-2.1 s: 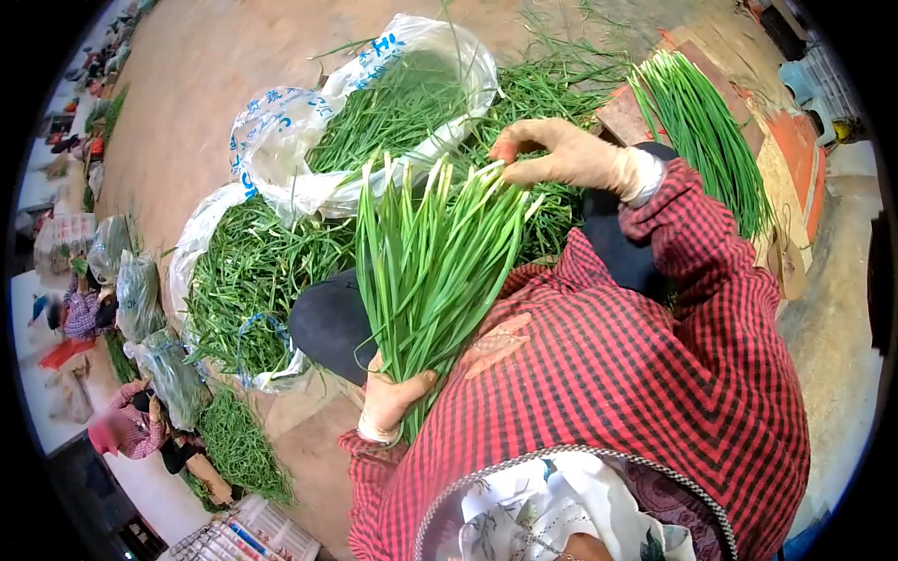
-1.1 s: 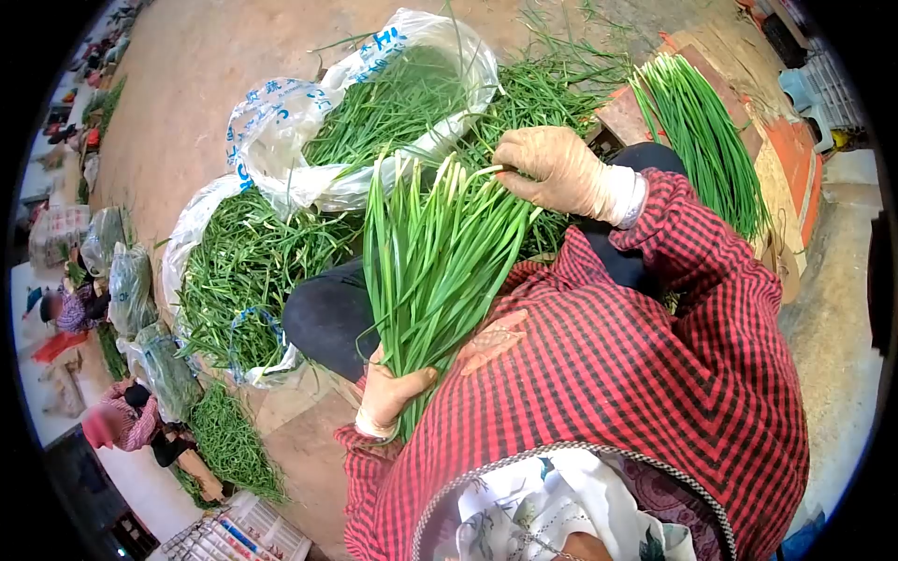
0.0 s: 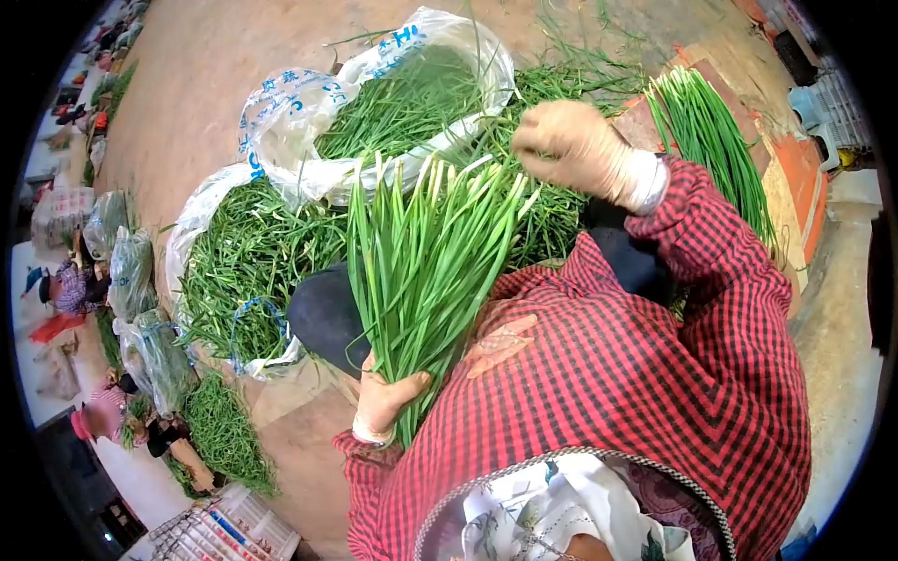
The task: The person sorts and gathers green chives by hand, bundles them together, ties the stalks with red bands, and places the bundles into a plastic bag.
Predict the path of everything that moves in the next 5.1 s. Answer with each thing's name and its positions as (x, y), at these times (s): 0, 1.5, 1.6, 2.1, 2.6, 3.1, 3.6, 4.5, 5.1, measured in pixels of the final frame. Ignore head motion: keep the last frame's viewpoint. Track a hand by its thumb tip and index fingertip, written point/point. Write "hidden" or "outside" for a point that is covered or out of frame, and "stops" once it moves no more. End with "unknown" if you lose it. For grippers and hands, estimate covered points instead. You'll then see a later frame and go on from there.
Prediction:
bunch of green chives: (421, 273) (437, 159) (473, 132) (572, 124) (531, 193) (509, 204) (509, 220) (536, 216) (543, 216)
left hand: (425, 376)/(413, 337) (444, 274)/(404, 218) (480, 257)/(439, 177) (446, 137)/(389, 65) (348, 96)/(384, 136) (421, 213)/(400, 185) (378, 224)/(363, 224) (375, 141)/(388, 130) (474, 185)/(471, 173)
right hand: (527, 153)/(525, 144) (484, 224)/(420, 211) (467, 190)/(433, 180) (601, 185)/(567, 150) (601, 267)/(542, 199) (560, 270)/(511, 214) (578, 286)/(525, 231) (620, 299)/(563, 235) (590, 289)/(544, 223)

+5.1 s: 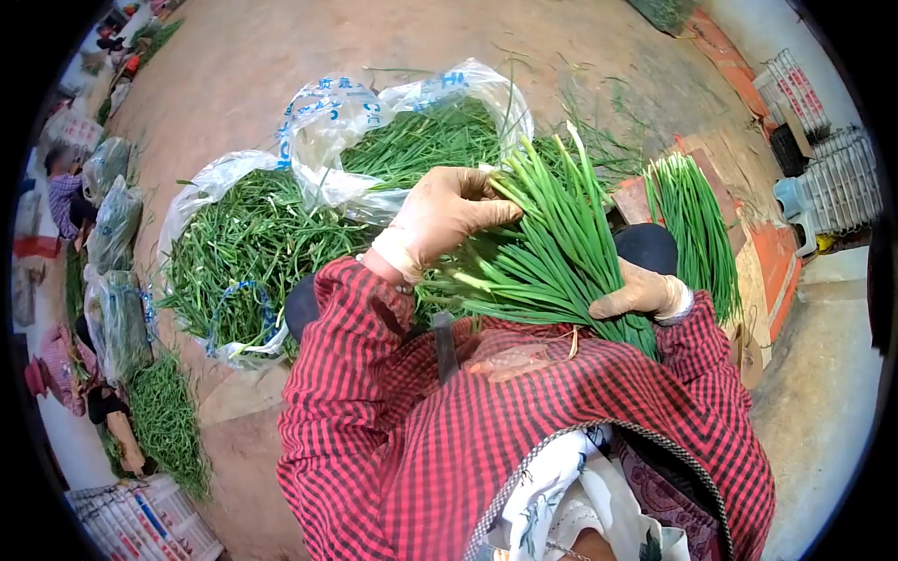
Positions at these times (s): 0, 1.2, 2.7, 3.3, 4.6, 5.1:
bunch of green chives: (558, 252) (550, 254) (566, 210) (576, 212) (633, 200) (515, 247)
left hand: (520, 209)/(512, 203) (478, 188)/(488, 192) (447, 186)/(461, 168) (392, 167)/(396, 160) (238, 216)/(244, 211) (426, 206)/(450, 171)
right hand: (591, 316)/(555, 260) (591, 321)/(551, 272) (603, 268)/(572, 237) (617, 271)/(581, 242) (657, 248)/(623, 231) (554, 316)/(515, 263)

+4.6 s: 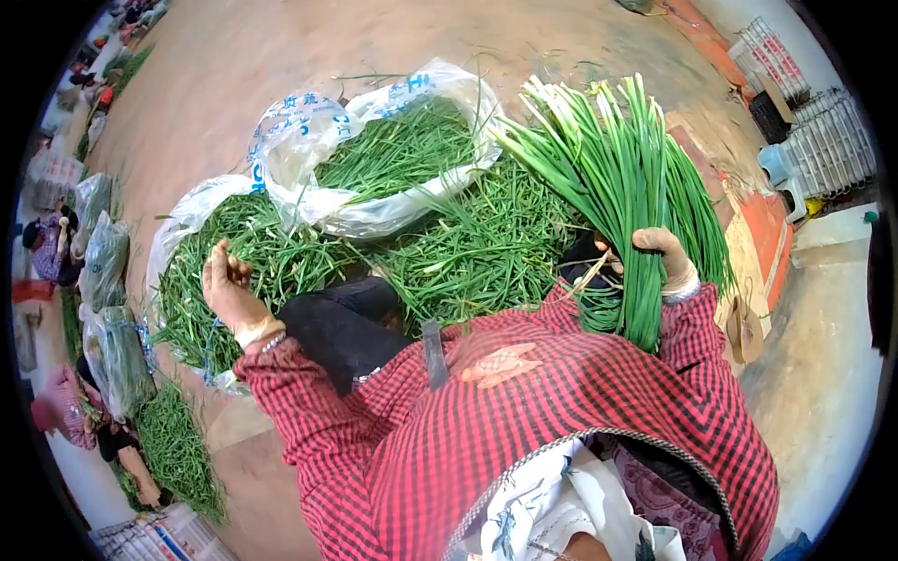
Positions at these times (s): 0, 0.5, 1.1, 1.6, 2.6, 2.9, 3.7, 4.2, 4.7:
bunch of green chives: (610, 189) (489, 253) (478, 275) (490, 285) (488, 287) (461, 262) (351, 244) (353, 257) (433, 266)
left hand: (215, 249)/(221, 242) (392, 222)/(416, 181) (416, 226)/(451, 162) (416, 208)/(436, 179) (438, 221)/(441, 183) (373, 182)/(369, 156) (205, 299)/(213, 278) (207, 297)/(207, 281) (372, 220)/(368, 156)
right hand: (639, 238)/(603, 223) (536, 319)/(493, 267) (481, 267)/(466, 253) (420, 249)/(384, 174) (426, 198)/(424, 188) (417, 124)/(407, 121) (542, 177)/(526, 178) (562, 148)/(529, 152) (408, 302)/(364, 234)

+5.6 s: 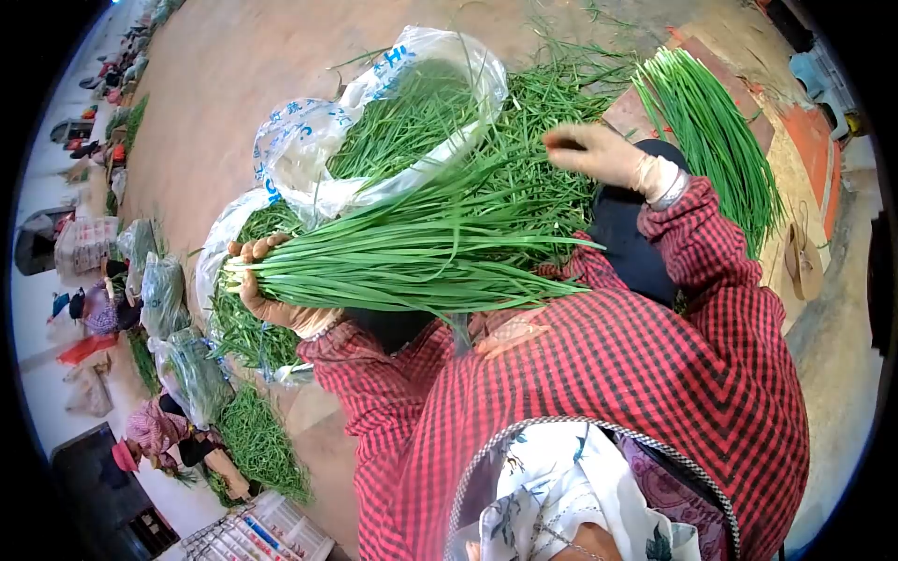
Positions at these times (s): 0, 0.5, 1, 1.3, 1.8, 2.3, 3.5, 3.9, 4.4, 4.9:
bunch of green chives: (400, 255) (452, 221) (543, 198) (544, 183) (564, 194) (422, 191) (470, 134) stops
small handful of green chives: hidden hidden hidden (603, 124) (659, 119) hidden (715, 122) hidden hidden hidden
left hand: (245, 279)/(232, 246) (392, 160)/(366, 121) (448, 121)/(471, 112) (455, 92)/(460, 74) (504, 78)/(529, 77) (381, 96)/(384, 96) (635, 107)/(634, 94) (649, 123)/(641, 115) (649, 147)/(642, 127) (656, 137)/(653, 123)
right hand: (554, 160)/(543, 140) (397, 222)/(385, 146) (510, 139)/(471, 113) (585, 68)/(562, 69) (705, 42)/(668, 32) (792, 38)/(783, 23) (711, 78)/(708, 80) (727, 92)/(722, 97) (729, 102)/(735, 109) (718, 96)/(725, 103)

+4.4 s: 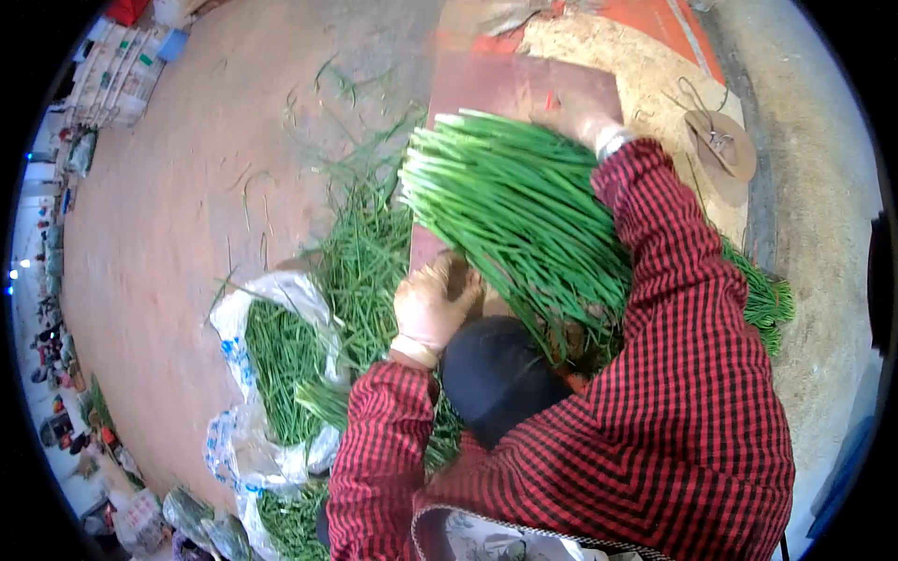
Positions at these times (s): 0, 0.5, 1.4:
red tying band: (551, 101) (526, 107) (501, 109)
left hand: (478, 292)/(457, 275) (477, 279)/(463, 265) (440, 289)/(432, 293)
right hand: (538, 114)/(551, 108) (519, 122)/(534, 114) (507, 125)/(511, 116)

